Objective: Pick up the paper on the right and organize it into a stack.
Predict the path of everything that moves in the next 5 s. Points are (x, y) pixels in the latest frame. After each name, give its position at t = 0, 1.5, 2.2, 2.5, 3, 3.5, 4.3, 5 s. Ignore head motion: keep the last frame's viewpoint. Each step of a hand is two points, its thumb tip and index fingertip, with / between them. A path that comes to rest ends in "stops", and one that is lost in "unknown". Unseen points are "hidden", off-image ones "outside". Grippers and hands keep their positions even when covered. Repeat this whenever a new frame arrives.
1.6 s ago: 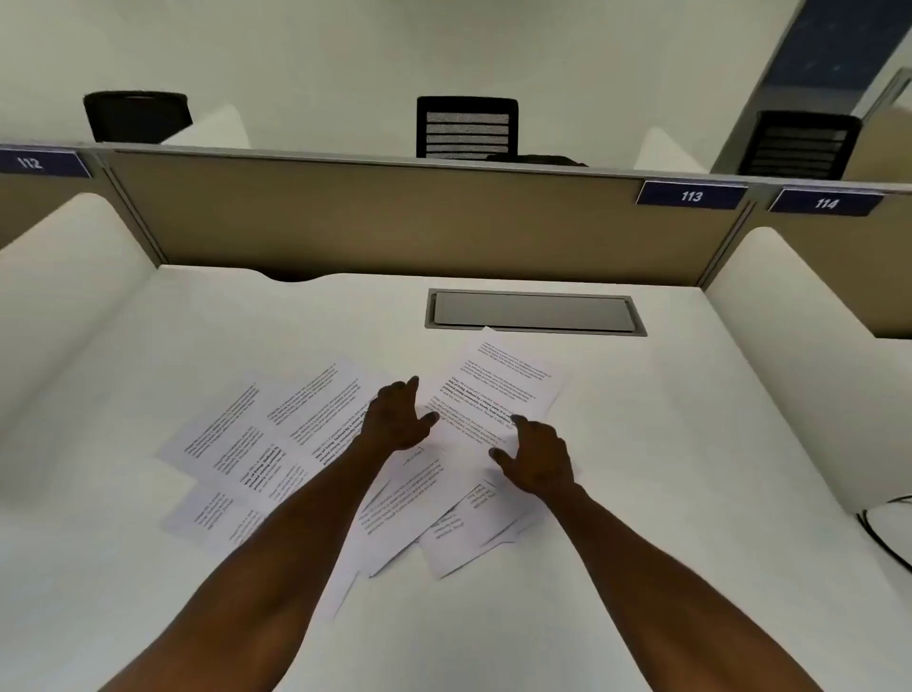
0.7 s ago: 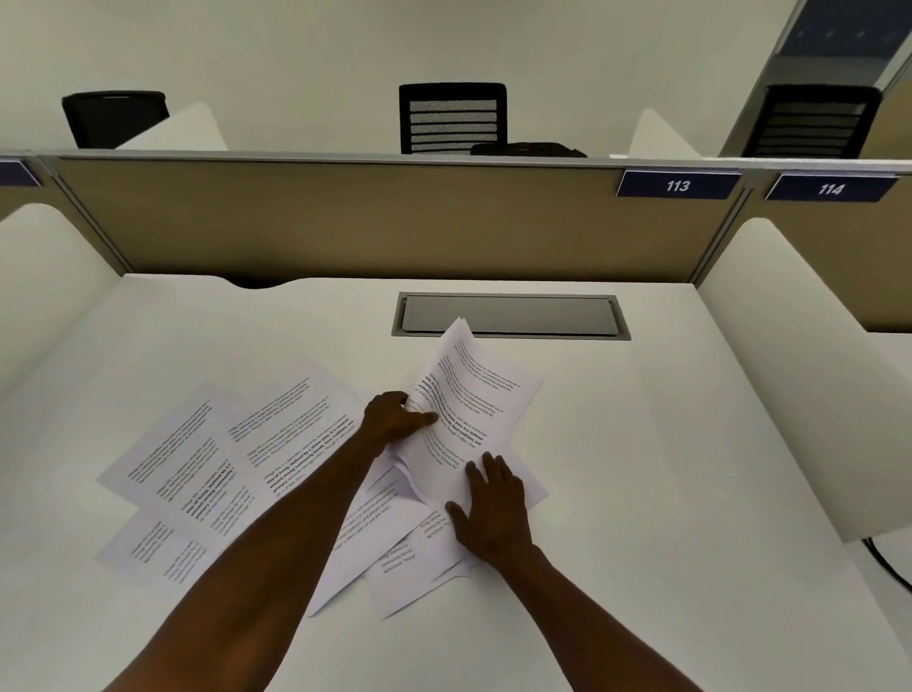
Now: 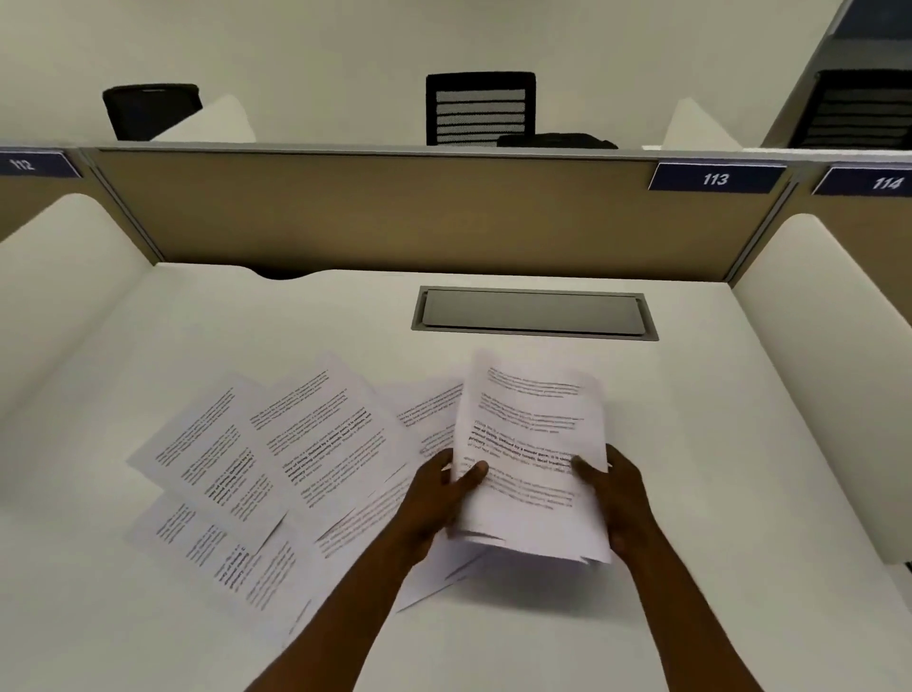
printed paper sheets: (532, 459) (634, 442) stops
stack of printed paper: (325, 437) (347, 432) (322, 440) (299, 456) (293, 458) (291, 452) (354, 481) (355, 481)
left hand: (490, 461)/(480, 451) (350, 514)/(295, 476) (277, 534)/(239, 503) (268, 551)/(233, 500) (263, 553)/(224, 497) (248, 455)/(217, 476) (287, 505)/(280, 485) (291, 480)/(259, 463)
right hand: (570, 461)/(572, 445) (383, 477)/(415, 425) (352, 439)/(361, 401) (318, 451)/(334, 404) (295, 436)/(337, 395) (311, 462)/(335, 398) (372, 465)/(390, 434) (381, 457)/(405, 433)

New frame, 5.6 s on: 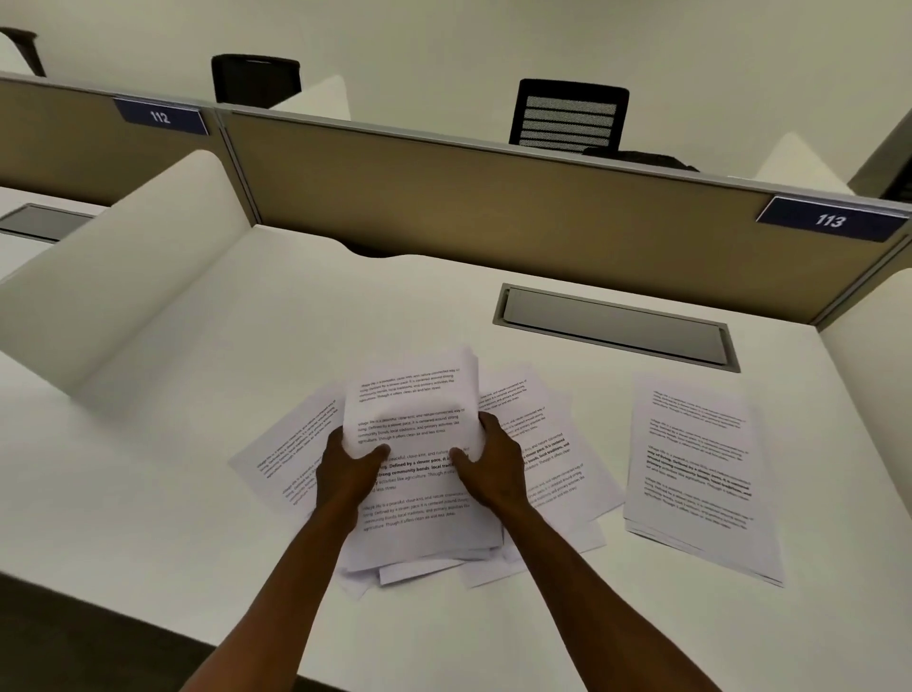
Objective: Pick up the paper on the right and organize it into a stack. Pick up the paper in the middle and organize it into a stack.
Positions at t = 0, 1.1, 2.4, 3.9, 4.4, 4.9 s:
stack of printed paper: (418, 459) (522, 451) (721, 472) (722, 483) stops
printed paper sheets: (542, 442) (542, 442) (542, 442) (528, 470) (545, 467) (431, 457)
left hand: (388, 445)/(350, 425) (485, 449)/(480, 390) (698, 456)/(661, 429) (511, 459)/(489, 437) (466, 456)/(440, 436) (367, 510)/(314, 480)
right hand: (451, 447)/(473, 415) (563, 450)/(570, 438) (751, 484)/(783, 463) (562, 476)/(569, 465) (587, 475)/(598, 445) (476, 460)/(477, 431)

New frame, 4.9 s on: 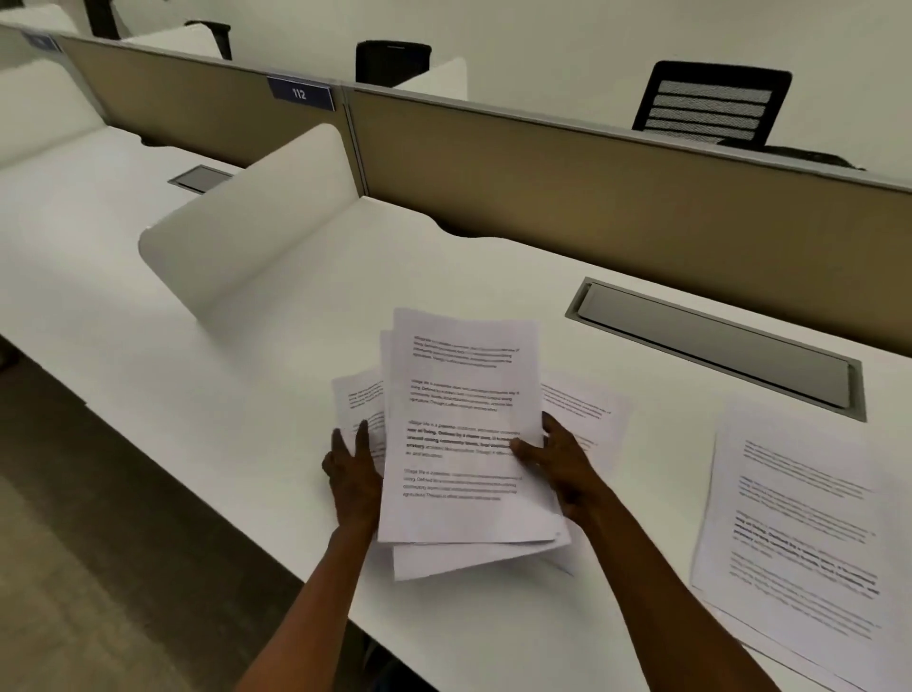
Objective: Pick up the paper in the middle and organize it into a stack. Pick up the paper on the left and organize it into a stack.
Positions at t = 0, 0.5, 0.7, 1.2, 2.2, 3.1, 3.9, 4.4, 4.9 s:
printed paper sheets: (465, 431) (397, 441) (387, 438) (381, 429) (535, 442) (553, 459) (442, 429) stops
printed paper sheet: (362, 414) (328, 426) (323, 422) hidden hidden hidden hidden hidden hidden
left hand: (398, 466)/(358, 428) (366, 465)/(310, 427) (346, 427)/(346, 435) (380, 433)/(373, 400) (499, 440)/(486, 404) (528, 434)/(506, 380) (404, 437)/(376, 401) (606, 504)/(595, 449) (760, 530)/(690, 501)
right hand: (505, 442)/(514, 415) (457, 440)/(467, 412) (447, 444)/(457, 415) (438, 443)/(461, 419) (586, 461)/(596, 445) (586, 468)/(619, 456) (479, 412)/(509, 382) (763, 489)/(847, 516) (809, 557)/(905, 595)

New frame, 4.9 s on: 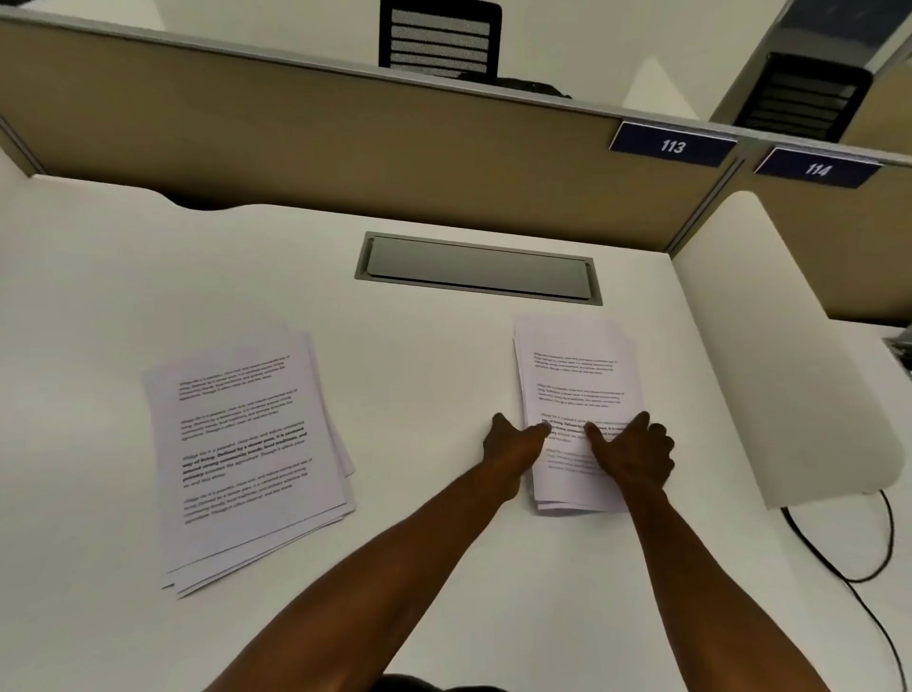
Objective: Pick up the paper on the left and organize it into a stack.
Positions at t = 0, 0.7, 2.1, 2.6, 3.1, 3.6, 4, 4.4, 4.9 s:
stack of printed paper: (580, 414) (561, 425) (525, 454) (519, 457) (472, 442) (260, 450) (234, 469) (236, 471) (234, 462)
left hand: (551, 422)/(502, 417) (533, 433)/(524, 406) (504, 430)/(464, 395) (496, 416)/(461, 388) (433, 426)/(434, 402) (197, 413)/(149, 401) (187, 449)/(123, 450) (170, 439)/(173, 444) (186, 430)/(133, 414)
right hand: (587, 425)/(643, 424) (587, 438)/(626, 440) (533, 461)/(593, 429) (532, 461)/(592, 426) (507, 434)/(513, 412) (314, 408)/(333, 378) (268, 445)/(325, 405) (280, 427)/(332, 403) (285, 437)/(322, 406)

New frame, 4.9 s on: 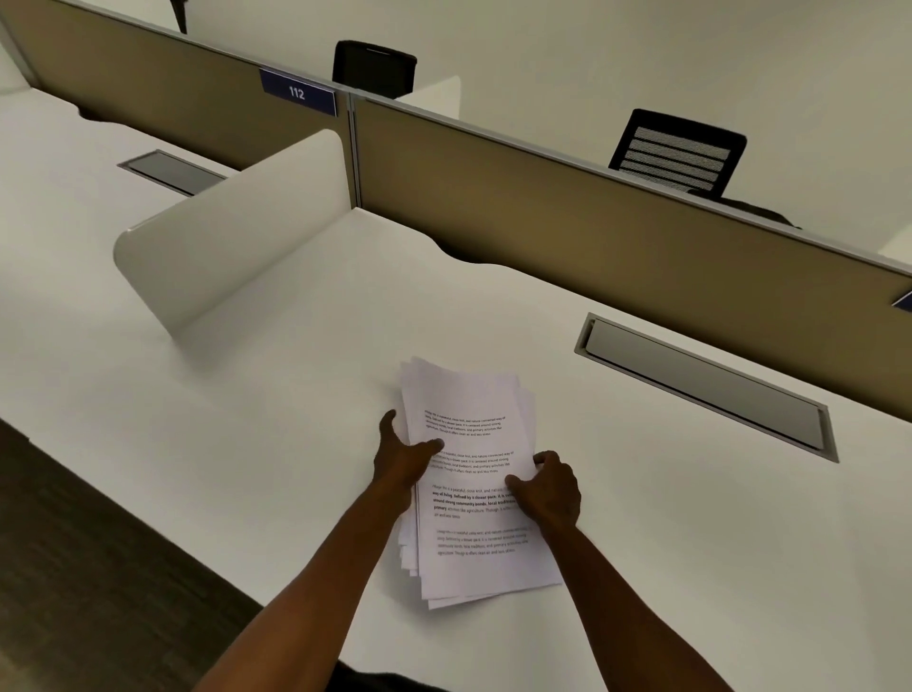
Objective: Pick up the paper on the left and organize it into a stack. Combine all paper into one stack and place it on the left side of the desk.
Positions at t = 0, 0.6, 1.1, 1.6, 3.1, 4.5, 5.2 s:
stack of printed paper: (477, 485) (507, 407) (527, 413) (535, 412) (514, 405) (517, 442) (510, 467)
left hand: (443, 441)/(401, 412) (461, 402)/(466, 379) (484, 411)/(473, 384) (497, 410)/(485, 382) (434, 370)/(433, 353) (441, 403)/(434, 389) (433, 432)/(430, 409)
right hand: (505, 476)/(536, 460) (552, 409)/(553, 393) (556, 439)/(567, 422) (560, 440)/(580, 420) (588, 472)/(587, 429) (588, 455)/(596, 438) (579, 475)/(592, 459)

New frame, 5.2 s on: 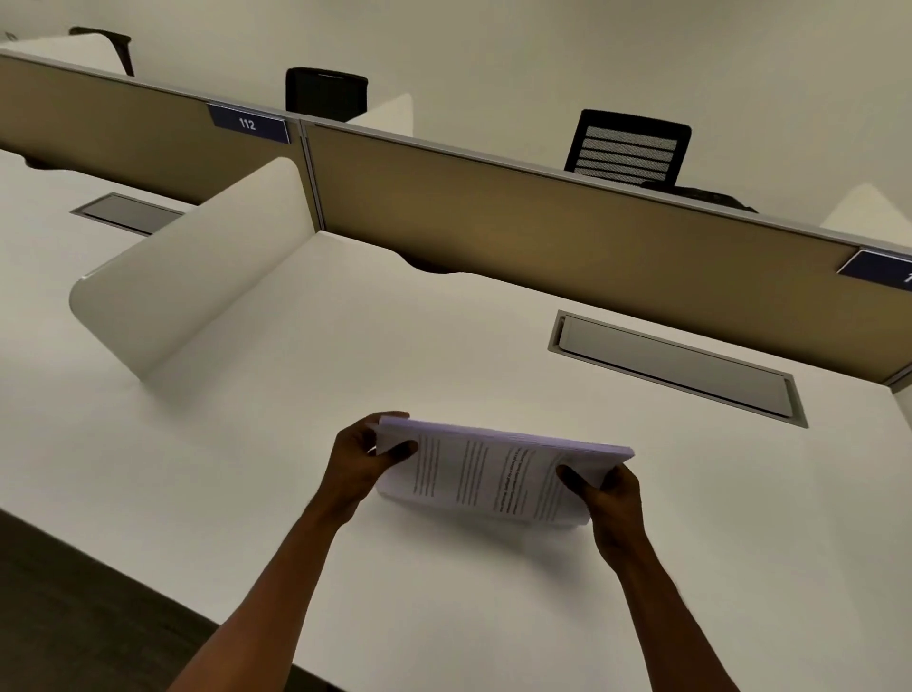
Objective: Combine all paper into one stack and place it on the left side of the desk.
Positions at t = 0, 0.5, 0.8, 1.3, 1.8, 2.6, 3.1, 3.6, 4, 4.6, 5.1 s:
stack of printed paper: (492, 471) (495, 483) (494, 462) (494, 471) (494, 456) (494, 459) (494, 418) (488, 415) (489, 427) (487, 424) (468, 411)
left hand: (412, 446)/(407, 423) (419, 445)/(415, 425) (411, 426)/(409, 405) (416, 453)/(413, 431) (416, 454)/(413, 430) (411, 451)/(408, 426) (466, 395)/(470, 365) (440, 412)/(445, 401) (439, 433)/(440, 418) (443, 441)/(436, 412) (451, 365)/(451, 353)
right hand: (559, 470)/(570, 453) (564, 472)/(575, 452) (570, 461)/(579, 443) (563, 478)/(576, 456) (553, 484)/(562, 464) (554, 475)/(566, 452) (548, 401)/(544, 381) (541, 432)/(545, 408) (521, 458)/(529, 437) (519, 467)/(526, 445) (541, 430)/(529, 410)

